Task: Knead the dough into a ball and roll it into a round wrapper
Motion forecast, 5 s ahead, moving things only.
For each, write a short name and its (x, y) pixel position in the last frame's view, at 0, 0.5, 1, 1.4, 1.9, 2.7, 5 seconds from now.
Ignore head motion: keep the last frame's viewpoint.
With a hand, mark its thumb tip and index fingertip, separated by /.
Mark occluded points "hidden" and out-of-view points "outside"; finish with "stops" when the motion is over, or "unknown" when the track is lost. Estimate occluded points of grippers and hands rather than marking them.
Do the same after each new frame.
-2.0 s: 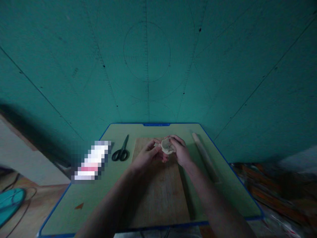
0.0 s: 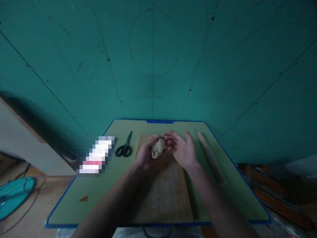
pale lump of dough: (158, 147) (154, 152) (159, 142) (176, 152) (177, 155) (177, 149) hidden
left hand: (158, 133)/(162, 136) (155, 129)/(152, 144) (162, 134)/(169, 141) (174, 146)/(172, 151) (175, 149)/(170, 154) (175, 157)/(163, 154) (164, 144)/(158, 152)
right hand: (185, 129)/(170, 132) (176, 133)/(174, 141) (160, 148)/(159, 136) (176, 138)/(174, 150) unknown

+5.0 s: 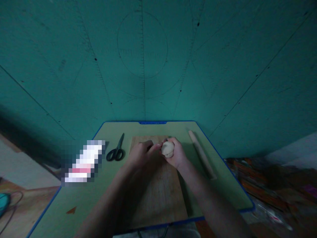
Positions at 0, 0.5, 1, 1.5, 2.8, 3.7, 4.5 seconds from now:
pale lump of dough: hidden (174, 150) (160, 138) hidden (167, 146) (157, 170) (156, 161)
left hand: (157, 145)/(152, 153) (156, 143)/(152, 152) (165, 146)/(160, 133) (168, 153)/(166, 140) (152, 138)/(154, 145) (143, 140)/(146, 136) (142, 141)/(144, 138)

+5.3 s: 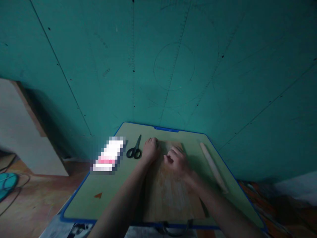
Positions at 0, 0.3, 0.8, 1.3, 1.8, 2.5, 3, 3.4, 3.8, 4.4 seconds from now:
pale lump of dough: (170, 159) (177, 174) (179, 176) (178, 166) (179, 160) (180, 169) (179, 168) (179, 167) (183, 173) (178, 174)
right hand: (166, 154)/(168, 160) (173, 162)/(174, 170) (176, 178)/(172, 175) (172, 151)/(175, 163) (178, 147)/(179, 149) (178, 143)/(180, 156) (168, 148)/(168, 153) (182, 166)/(173, 163) (180, 170)/(179, 176) (170, 156)/(173, 162)

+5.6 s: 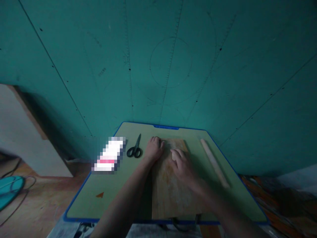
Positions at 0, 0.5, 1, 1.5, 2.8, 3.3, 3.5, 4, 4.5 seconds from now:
pale lump of dough: (174, 159) (181, 162) (182, 165) (184, 175) (168, 162) (175, 163) (173, 161) (177, 156) (182, 167)
right hand: (171, 158)/(169, 151) (175, 146)/(178, 159) (179, 153)/(175, 155) (174, 148)/(176, 160) (163, 159)/(165, 161) (170, 145)/(174, 157) (168, 145)/(173, 155) (177, 140)/(176, 148) (173, 157)/(177, 162)

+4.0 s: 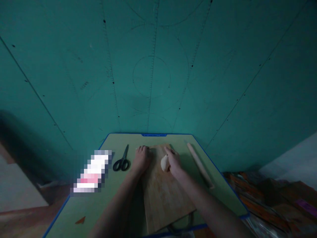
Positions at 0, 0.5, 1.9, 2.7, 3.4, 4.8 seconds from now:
pale lump of dough: (165, 163) (171, 174) (168, 164) (167, 165) (165, 172) (171, 189)
left hand: (150, 153)/(151, 151) (154, 153)/(154, 151) (154, 154)/(154, 151) (154, 154)/(154, 151) (152, 152)/(152, 152) (153, 168)/(164, 158)
right hand: (165, 147)/(165, 155) (162, 165)/(166, 169) (166, 169)/(161, 158) (163, 150)/(161, 159) (182, 156)/(178, 158) (178, 175)/(164, 175)

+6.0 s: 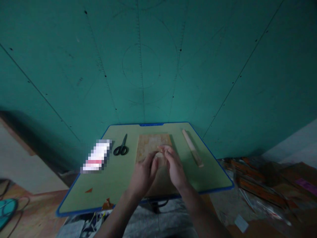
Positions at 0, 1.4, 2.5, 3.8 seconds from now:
pale lump of dough: (160, 159) (162, 168) (155, 168) (155, 153)
left hand: (158, 158)/(160, 151) (161, 171)/(163, 161) (156, 160)/(158, 163) (149, 149)/(152, 159)
right hand: (165, 150)/(158, 149) (163, 175)/(159, 160) (157, 173)/(151, 159) (157, 150)/(154, 155)

